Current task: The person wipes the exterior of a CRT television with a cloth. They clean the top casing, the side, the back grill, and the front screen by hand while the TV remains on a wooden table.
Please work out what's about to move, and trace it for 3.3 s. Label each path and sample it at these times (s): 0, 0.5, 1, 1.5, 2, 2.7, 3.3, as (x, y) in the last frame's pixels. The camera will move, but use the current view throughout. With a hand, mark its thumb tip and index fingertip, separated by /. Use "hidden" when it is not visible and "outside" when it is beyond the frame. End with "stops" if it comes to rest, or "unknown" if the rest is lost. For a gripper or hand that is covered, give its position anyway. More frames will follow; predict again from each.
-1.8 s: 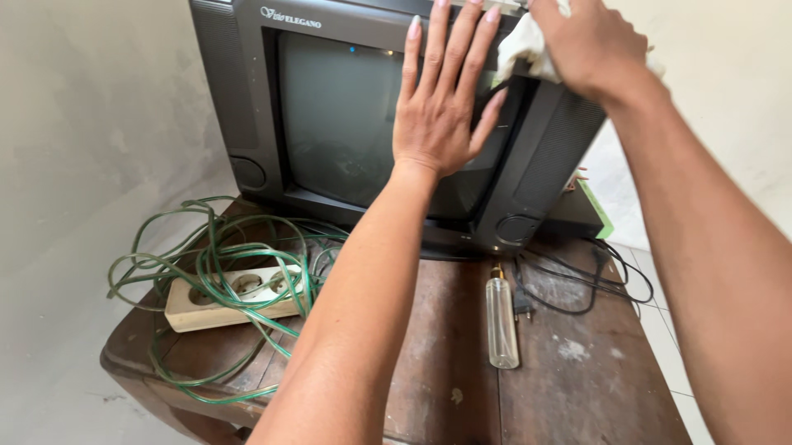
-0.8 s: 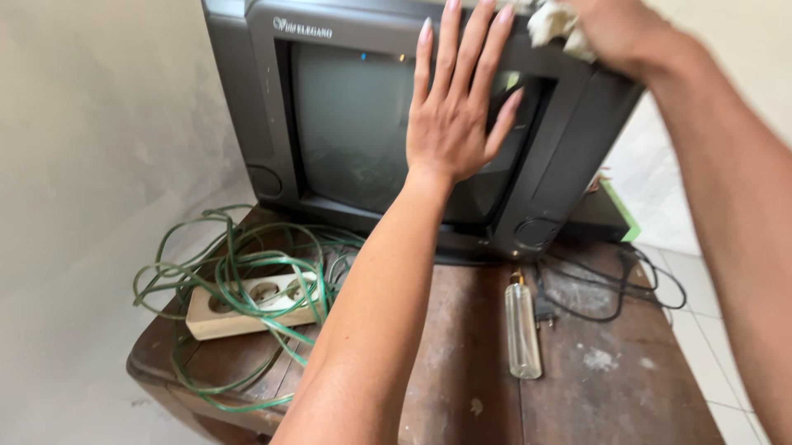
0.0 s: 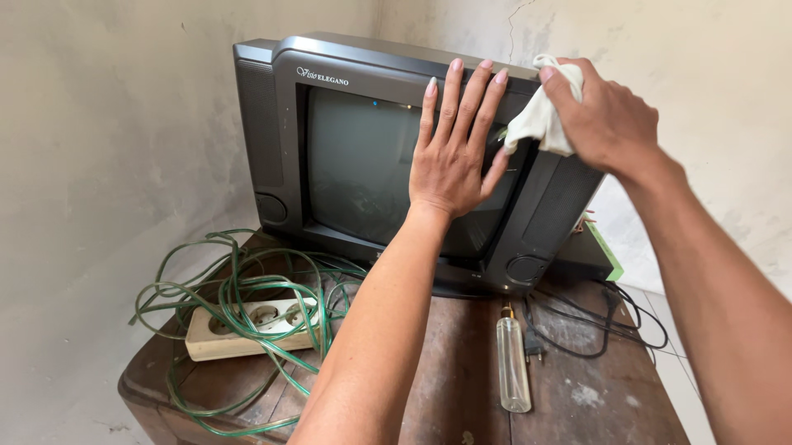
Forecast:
white cleaning cloth: (548, 111) (552, 102) (538, 114) (548, 95) (549, 120) (533, 75) (545, 114)
right hand: (547, 77)/(562, 70) (554, 70)/(563, 73) (537, 83)/(566, 73) (534, 58)/(549, 63) (545, 88)/(569, 66) (518, 50)/(516, 65) (537, 84)/(564, 69)

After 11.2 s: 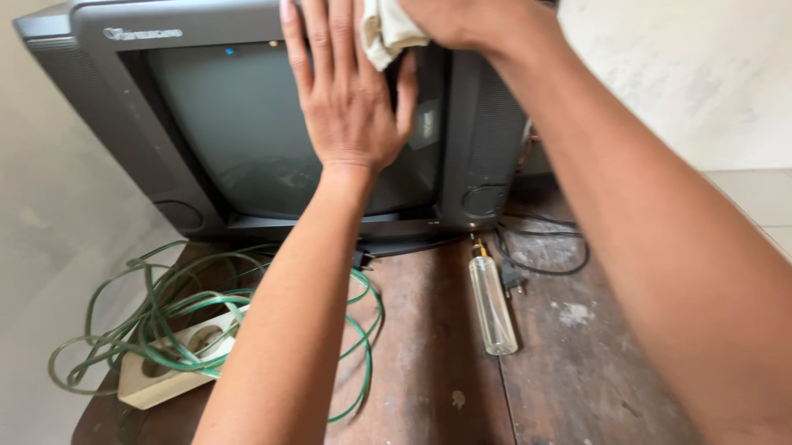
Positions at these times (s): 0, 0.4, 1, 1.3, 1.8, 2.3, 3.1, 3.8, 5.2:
white cleaning cloth: hidden (398, 11) outside outside outside outside outside outside outside
left hand: (410, 52)/outside (409, 52)/outside (385, 49)/outside outside outside outside outside outside outside

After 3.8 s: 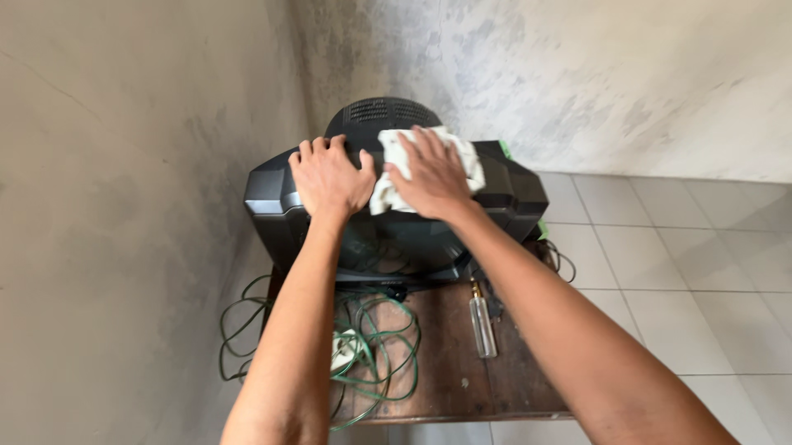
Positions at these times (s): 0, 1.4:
white cleaning cloth: (424, 166) (458, 176)
right hand: (389, 167)/(403, 133) (429, 176)/(436, 142)

